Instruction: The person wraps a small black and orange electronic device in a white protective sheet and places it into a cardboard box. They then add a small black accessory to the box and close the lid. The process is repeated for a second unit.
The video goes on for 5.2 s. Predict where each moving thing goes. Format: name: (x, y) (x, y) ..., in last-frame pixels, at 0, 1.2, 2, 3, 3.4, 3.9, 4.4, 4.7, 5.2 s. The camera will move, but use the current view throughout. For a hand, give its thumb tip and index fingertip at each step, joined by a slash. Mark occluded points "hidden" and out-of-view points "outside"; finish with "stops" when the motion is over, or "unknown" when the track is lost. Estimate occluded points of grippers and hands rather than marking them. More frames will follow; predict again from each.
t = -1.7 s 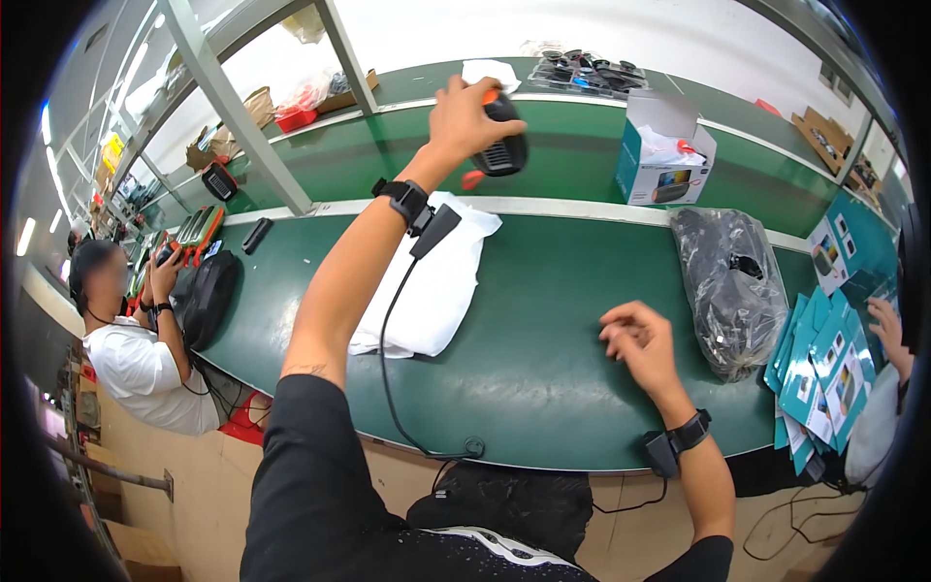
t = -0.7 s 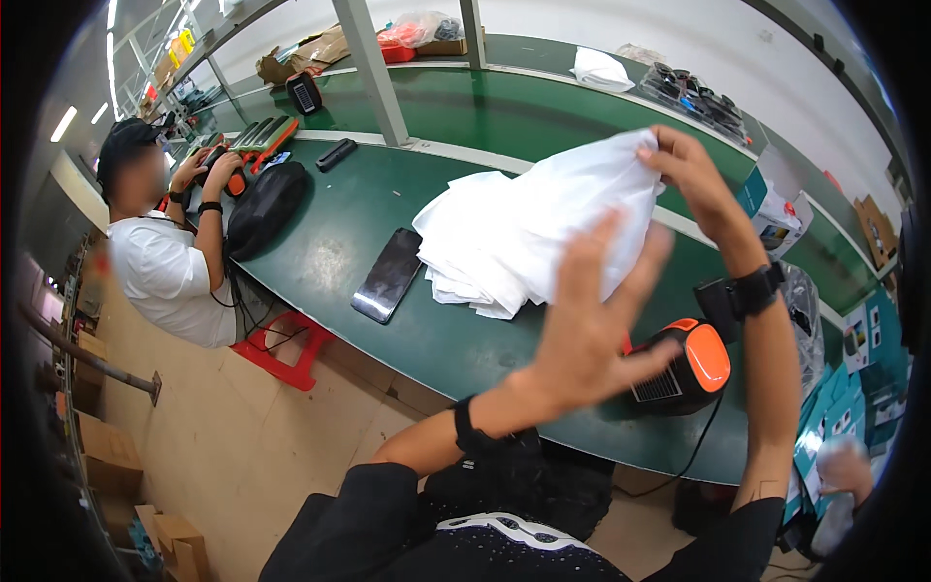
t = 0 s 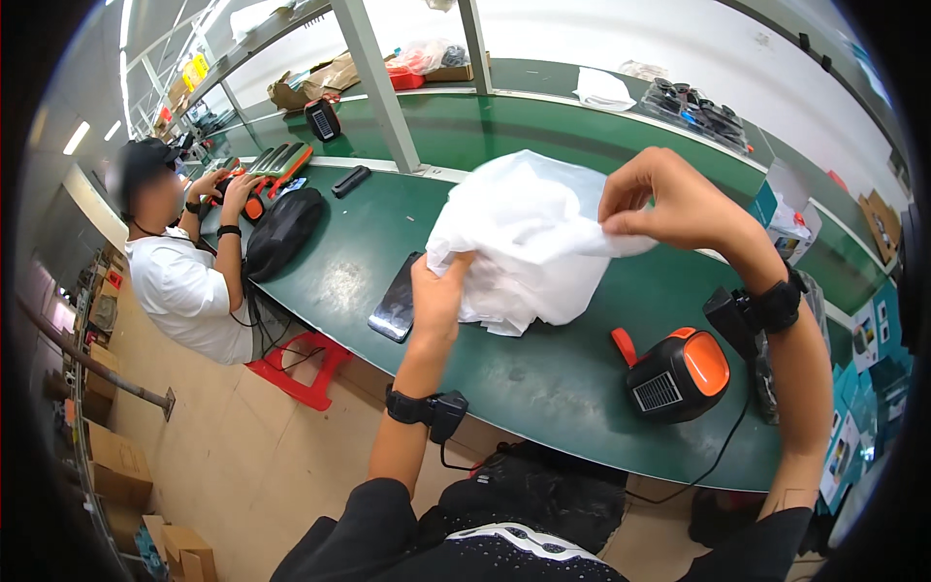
white plastic carrier bag: (527, 215) (364, 263) stops
white protective sleeve: hidden (525, 261) (723, 280) (613, 482) (603, 505) (589, 508) (645, 372) (686, 352) (694, 367)
left hand: (472, 245)/(472, 237) (526, 331)/(524, 284) (608, 281)/(552, 168) (592, 421)/(604, 403) (636, 462)/(642, 449) (599, 450)/(595, 442) (665, 310)/(665, 303) (664, 332)/(666, 333) (681, 378)/(705, 321)
right hand: (611, 232)/(607, 212) (589, 263)/(576, 256) (797, 227)/(762, 173) (694, 495)/(716, 464) (681, 478)/(689, 469) (623, 527)/(617, 516) (719, 366)/(719, 374) (666, 347)/(674, 339) (629, 344)/(641, 323)

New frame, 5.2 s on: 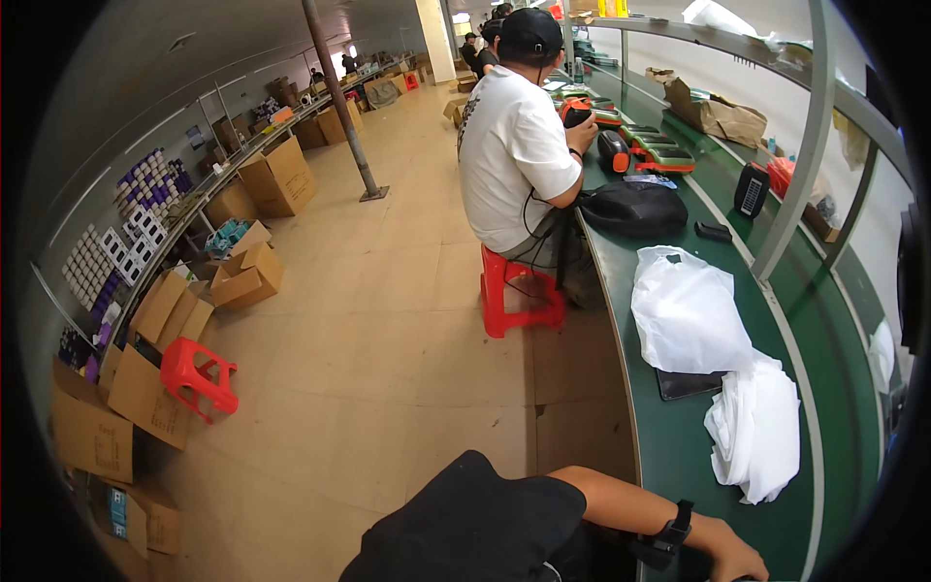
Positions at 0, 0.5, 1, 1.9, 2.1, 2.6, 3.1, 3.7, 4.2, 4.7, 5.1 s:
right hand: (738, 558)/(754, 554) outside unknown

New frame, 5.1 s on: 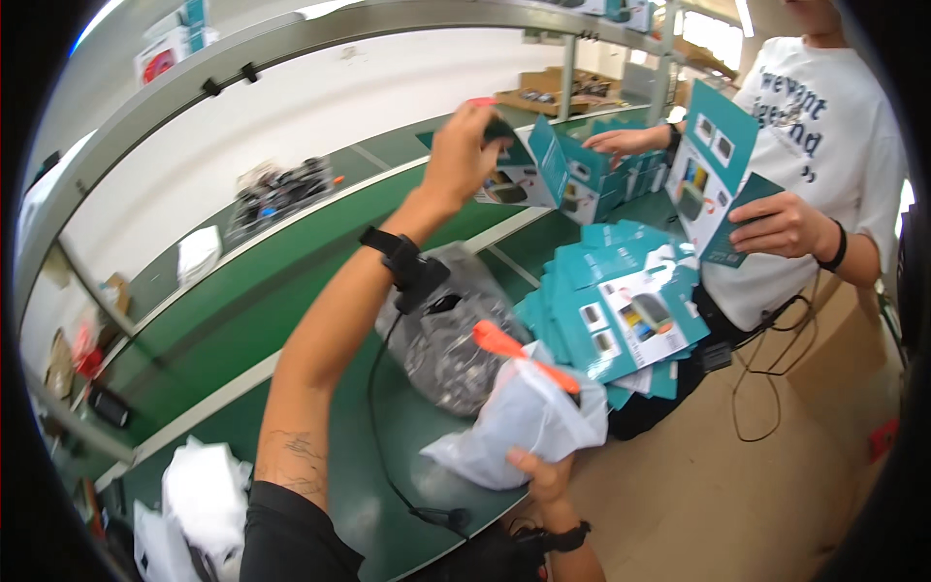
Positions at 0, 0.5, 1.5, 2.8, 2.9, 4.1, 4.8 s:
black and orange speaker: (535, 412) (541, 391) (301, 529) (305, 526) (303, 527) (320, 522) (319, 516)
white protective sleeve: (524, 422) (534, 406) (306, 521) (298, 529) (296, 530) (304, 526) (303, 523)
teal cardboard box: (502, 167) (321, 493) (212, 500) (322, 498) (320, 499) (308, 502) (308, 502)
small black cable: hidden hidden hidden hidden hidden (444, 304) (413, 377)
left hand: (504, 141)/(499, 123) (242, 448)/(256, 448) outside/(266, 492) (239, 517)/(256, 474) (238, 518)/(257, 475) (411, 517)/(393, 491) (396, 497)/(381, 480)
right hand: (509, 456)/(534, 405) (541, 426)/(550, 384) (368, 573)/(364, 484) (362, 539)/(274, 489) (364, 543)/(280, 495) (469, 310)/(459, 302) (468, 277)/(463, 266)

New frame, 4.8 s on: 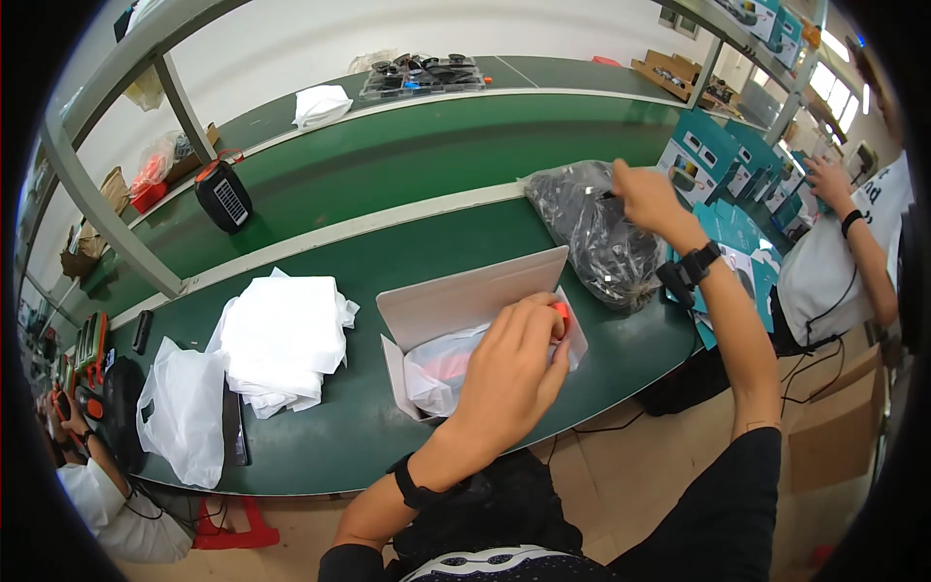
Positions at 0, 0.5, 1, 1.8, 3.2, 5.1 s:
black and orange speaker: (463, 364) (467, 366) (458, 364) (456, 369) (490, 130) hidden
black and orange speaker: (223, 196) (223, 196) (223, 196) (223, 196) (223, 196) (440, 216)
white protective sleeve: (441, 370) (439, 372) (434, 370) (430, 374) (485, 129) hidden
small black cable: (601, 242) (589, 295) (558, 362) (541, 323) hidden hidden
left hand: (564, 348)/(561, 325) (537, 379)/(544, 354) (546, 387)/(545, 346) (533, 390)/(537, 347) (460, 172)/(419, 156) (472, 248)/(418, 182)
right hand: (620, 191)/(619, 181) (619, 278)/(610, 267) (561, 339)/(555, 320) (562, 381)/(572, 365) (535, 346)/(531, 333) (754, 121)/(761, 109)

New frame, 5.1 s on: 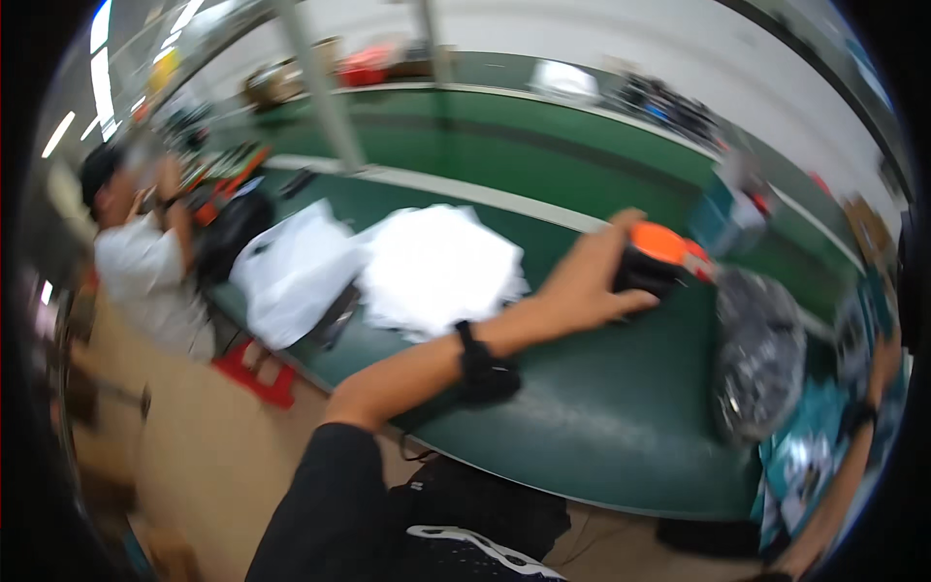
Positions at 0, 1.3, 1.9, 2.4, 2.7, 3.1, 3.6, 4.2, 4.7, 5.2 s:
black and orange speaker: (650, 262) (635, 277) (635, 277) (614, 276) (633, 310) (593, 318) (583, 346) (572, 353) (586, 353) (586, 353)
white protective sleeve: hidden (440, 275) (448, 376) (438, 418) (430, 403) (486, 379) (411, 377) (439, 391) (484, 394) (588, 446)
left hand: (650, 303)/(637, 215) (416, 280)/(417, 270) (443, 243)/(473, 264) (424, 344)/(449, 344) (438, 348)/(444, 346) (542, 300)/(499, 312) (397, 304)/(421, 313) (449, 334)/(463, 341) (526, 336)/(484, 361) (483, 442)/(476, 412)
right hand: (885, 328)/(895, 319) (631, 467)/(641, 466) (621, 297)/(722, 271) (592, 325)/(636, 274) (607, 325)/(664, 258) (558, 339)/(604, 272) (553, 372)/(610, 298) (549, 392)/(584, 314) (583, 427)/(671, 366) (659, 444)/(644, 445)

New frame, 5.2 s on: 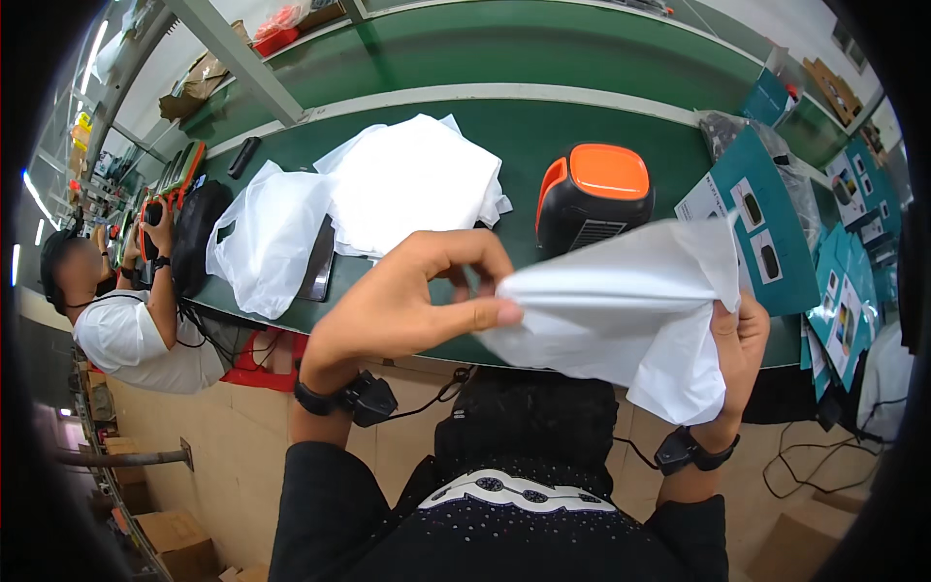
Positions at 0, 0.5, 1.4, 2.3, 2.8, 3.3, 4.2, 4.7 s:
black and orange speaker: (595, 199) (595, 199) (595, 199) (595, 199) (599, 233) (720, 288) (832, 314) hidden
white protective sleeve: (633, 308) (598, 357) (564, 418) (593, 205) (594, 189) (691, 283) (833, 309) (774, 302)
left hand: (515, 327)/(499, 296) (570, 391)/(614, 272) (528, 430)/(520, 212) (532, 229)/(529, 189) (580, 181)/(583, 190) (688, 314)/(655, 219) (690, 286)/(674, 153) (744, 460)/(711, 187)
right hand: (709, 295)/(693, 302) (666, 324)/(653, 325) (621, 395)/(596, 376) (620, 236)/(630, 203) (619, 233)/(622, 224) (694, 371)/(682, 286) (826, 363)/(822, 318) (786, 329)/(813, 380)

